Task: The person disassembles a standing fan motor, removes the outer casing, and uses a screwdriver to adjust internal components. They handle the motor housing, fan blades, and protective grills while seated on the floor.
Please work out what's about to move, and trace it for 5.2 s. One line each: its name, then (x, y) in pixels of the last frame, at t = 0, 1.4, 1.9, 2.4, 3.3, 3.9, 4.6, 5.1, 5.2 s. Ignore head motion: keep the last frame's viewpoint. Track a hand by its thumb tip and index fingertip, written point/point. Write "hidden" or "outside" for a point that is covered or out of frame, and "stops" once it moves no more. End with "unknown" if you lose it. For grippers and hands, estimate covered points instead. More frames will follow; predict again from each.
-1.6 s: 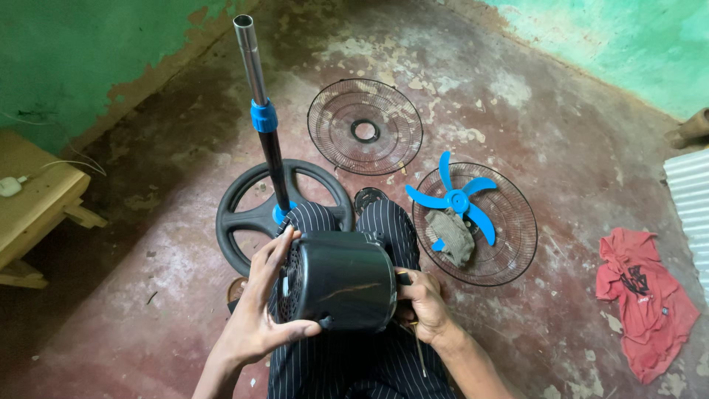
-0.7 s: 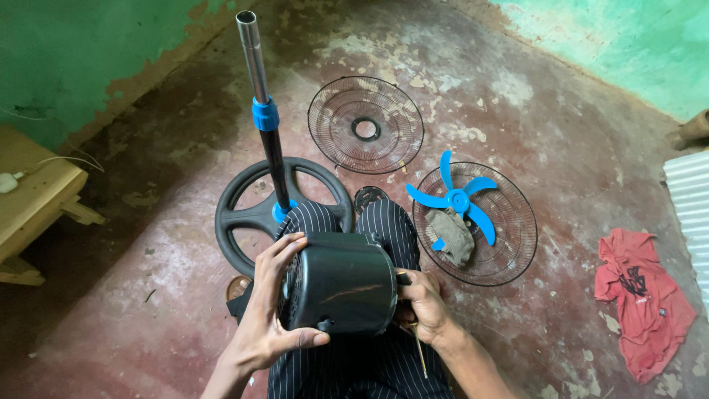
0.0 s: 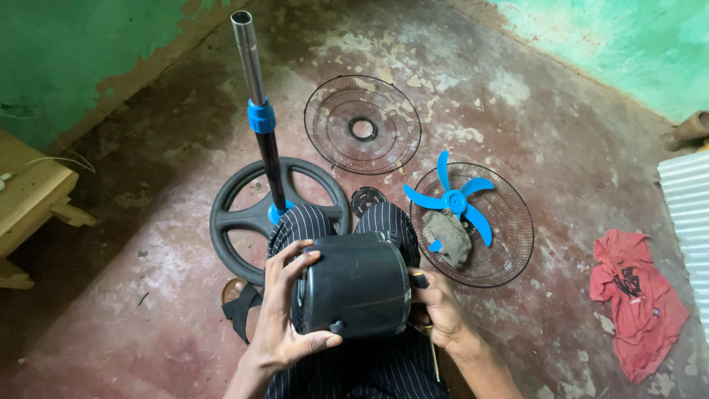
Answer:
black plastic motor casing: (352, 286) (357, 300) (352, 302) (354, 307) (353, 313) (359, 308) (361, 306) (353, 304) (353, 302)
yellow and black screwdriver: (428, 327) (427, 344) (421, 344) (422, 345) (419, 344) (420, 341) (421, 337) stops
small black oscillation knob: (337, 327) (338, 334) (328, 345) (330, 347) (324, 353) (324, 345) hidden hidden hidden
left hand: (339, 340)/(313, 253) (337, 347)/(309, 257) (325, 351)/(312, 271) (325, 353)/(320, 279) (330, 356)/(316, 283) (324, 364)/(333, 290) (321, 352)/(337, 296) (308, 344)/(322, 295) (307, 341)/(321, 293)
right hand: (407, 292)/(393, 279) (410, 301)/(401, 299) (401, 305)/(393, 304) (426, 304)/(397, 311) (409, 297)/(392, 311) (414, 296)/(382, 299) (401, 301)/(383, 292) stops

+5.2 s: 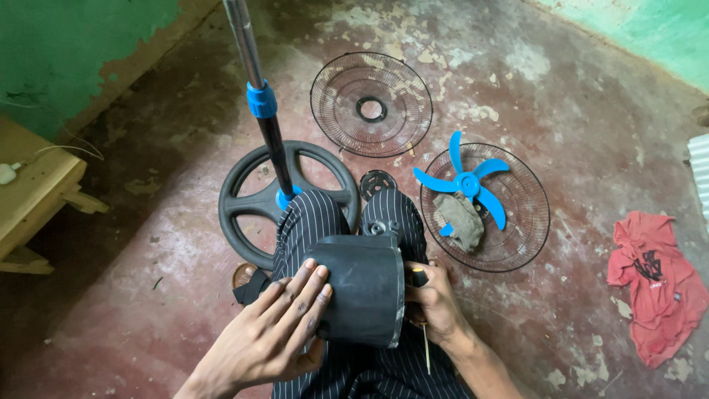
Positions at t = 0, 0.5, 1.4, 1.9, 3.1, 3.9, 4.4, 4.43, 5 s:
black plastic motor casing: (357, 290) (355, 282) (361, 239) (352, 228) (350, 231) (349, 236) (350, 241) (349, 241) (357, 239)
yellow and black screwdriver: (423, 323) (424, 318) (433, 264) (440, 246) (465, 252) (412, 266) (411, 270) (411, 269) (412, 259)
small black oscillation knob: hidden (327, 314) (336, 274) (327, 258) (324, 262) (331, 275) (331, 281) (331, 281) (332, 275)
left hand: (310, 330)/(323, 282) (333, 339)/(320, 238) (336, 284)/(315, 196) (331, 267)/(318, 189) (329, 271)/(313, 196) (335, 285)/(306, 203) (336, 288)/(305, 211) (337, 289)/(305, 211) (339, 282)/(327, 227)
right hand: (403, 288)/(388, 283) (411, 274)/(399, 283) (414, 235)/(403, 233) (401, 220)/(405, 227) (463, 191)/(427, 173) (375, 265)/(384, 264) (379, 275)/(397, 285) (379, 275)/(398, 285) (379, 265)/(399, 276)

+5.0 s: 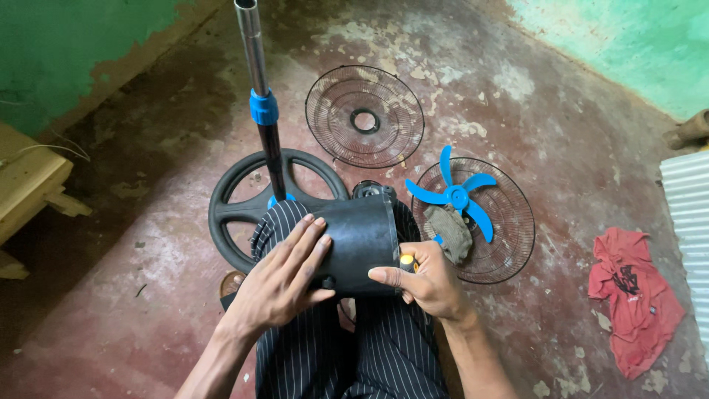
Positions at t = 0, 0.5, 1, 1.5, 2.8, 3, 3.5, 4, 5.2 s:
black plastic motor casing: (353, 247) (352, 246) (351, 249) (351, 244) (364, 254) (365, 262) stops
yellow and black screwdriver: (408, 268) (407, 280) (409, 273) (404, 268) (422, 290) (425, 292) (426, 294) (425, 291) (429, 274)
small black oscillation knob: (328, 284) (329, 287) hidden hidden (337, 278) (339, 285) (344, 292) hidden (342, 295)
left hand: (335, 291)/(324, 235) (332, 293)/(322, 242) (328, 290)/(329, 267) (322, 273)/(318, 259) (342, 283)/(320, 218) (346, 293)/(314, 209) (348, 299)/(321, 220) (350, 302)/(320, 221) (345, 308)/(359, 233)
right hand: (375, 273)/(394, 285) (367, 289)/(374, 279) (373, 280)/(377, 272) (365, 279)/(384, 279) (392, 280)/(388, 273) (398, 282)/(395, 279) (387, 285)/(386, 277) (386, 293)/(400, 298) (390, 288)/(422, 283)

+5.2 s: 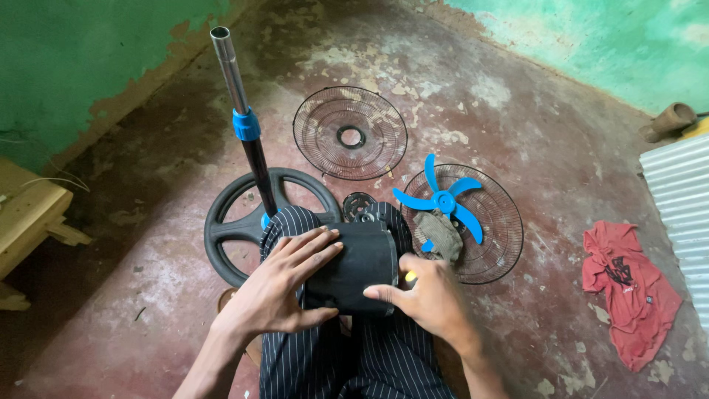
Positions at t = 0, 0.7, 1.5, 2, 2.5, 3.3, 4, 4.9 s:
black plastic motor casing: (352, 267) (333, 267) (329, 270) (334, 270) (345, 268) (335, 276) (342, 279) (326, 283)
yellow and black screwdriver: (411, 278) (423, 249) (421, 257) (425, 251) (400, 271) (409, 284) (402, 311) (389, 296)
small black oscillation knob: (329, 303) (325, 296) (326, 303) (333, 308) (329, 305) (322, 317) (323, 318) (303, 323)
left hand: (332, 314)/(341, 242) (330, 307)/(309, 217) (333, 312)/(304, 230) (340, 320)/(312, 241) (336, 316)/(300, 232) (329, 328)/(293, 239) (329, 327)/(301, 252) (308, 333)/(288, 253)
right hand: (375, 293)/(406, 287) (349, 319)/(335, 227) (350, 313)/(336, 234) (358, 312)/(339, 238) (356, 301)/(359, 236) (350, 329)/(347, 247) (369, 316)/(395, 330) (394, 317)/(378, 249)

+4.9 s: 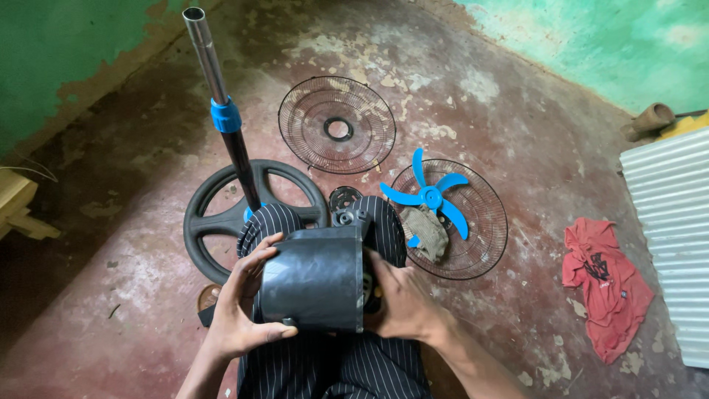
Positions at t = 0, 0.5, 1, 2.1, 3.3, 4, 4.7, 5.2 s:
black plastic motor casing: (314, 280) (314, 288) (316, 293) (328, 286) (331, 283) (339, 278) stops
metal fan motor: (368, 288) (369, 298) (377, 299) (386, 295) hidden hidden hidden hidden
yellow and black screwdriver: (378, 293) (389, 299) (399, 300) (399, 291) (388, 300) (392, 293) (391, 295) (393, 299)
left hand: (293, 333)/(273, 250) (289, 344)/(277, 250) (293, 349)/(291, 243) (298, 341)/(295, 234) (301, 329)/(290, 316) (325, 323)/(298, 323) (326, 321)/(294, 332) (306, 329)/(285, 333)
right hand: (383, 313)/(367, 245) (355, 318)/(370, 264) (366, 325)/(374, 260) (371, 321)/(380, 276) (358, 331)/(358, 270) (365, 324)/(365, 266) (361, 327)/(361, 273) (362, 326)/(365, 275)

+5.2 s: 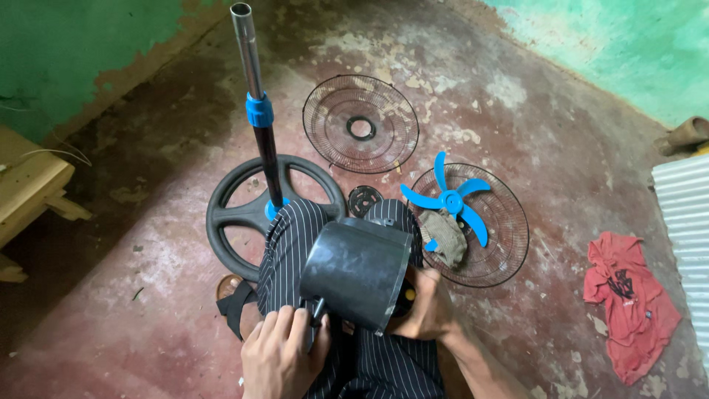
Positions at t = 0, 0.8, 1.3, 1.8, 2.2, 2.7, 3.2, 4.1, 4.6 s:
black plastic motor casing: (354, 274) (356, 277) (354, 274) (354, 274) (357, 271) (358, 270) (360, 270) (361, 267) (343, 257)
metal fan motor: hidden hidden hidden hidden hidden hidden hidden (403, 296) (419, 296)
yellow and black screwdriver: (410, 295) (410, 298) (408, 296) (407, 296) (412, 292) (413, 292) (414, 295) (437, 310) (468, 329)
small black oscillation knob: (317, 313) (316, 311) (313, 312) (311, 314) (314, 310) (304, 341) (254, 280) (323, 219) (297, 209)
left hand: (324, 319)/(304, 321) (320, 313)/(308, 330) (304, 307)/(308, 340) (316, 318)/(301, 321) (296, 313)/(309, 340) (295, 336)/(318, 334) (236, 278)/(259, 292) (319, 221)/(325, 230) (290, 213)/(301, 228)
right hand: (379, 320)/(383, 270) (377, 318)/(383, 275) (374, 315)/(381, 271) (373, 312)/(383, 266) (379, 309)/(389, 261) (379, 308)/(389, 260) (381, 310)/(386, 264) (395, 330)/(410, 264) (422, 339)/(446, 275)

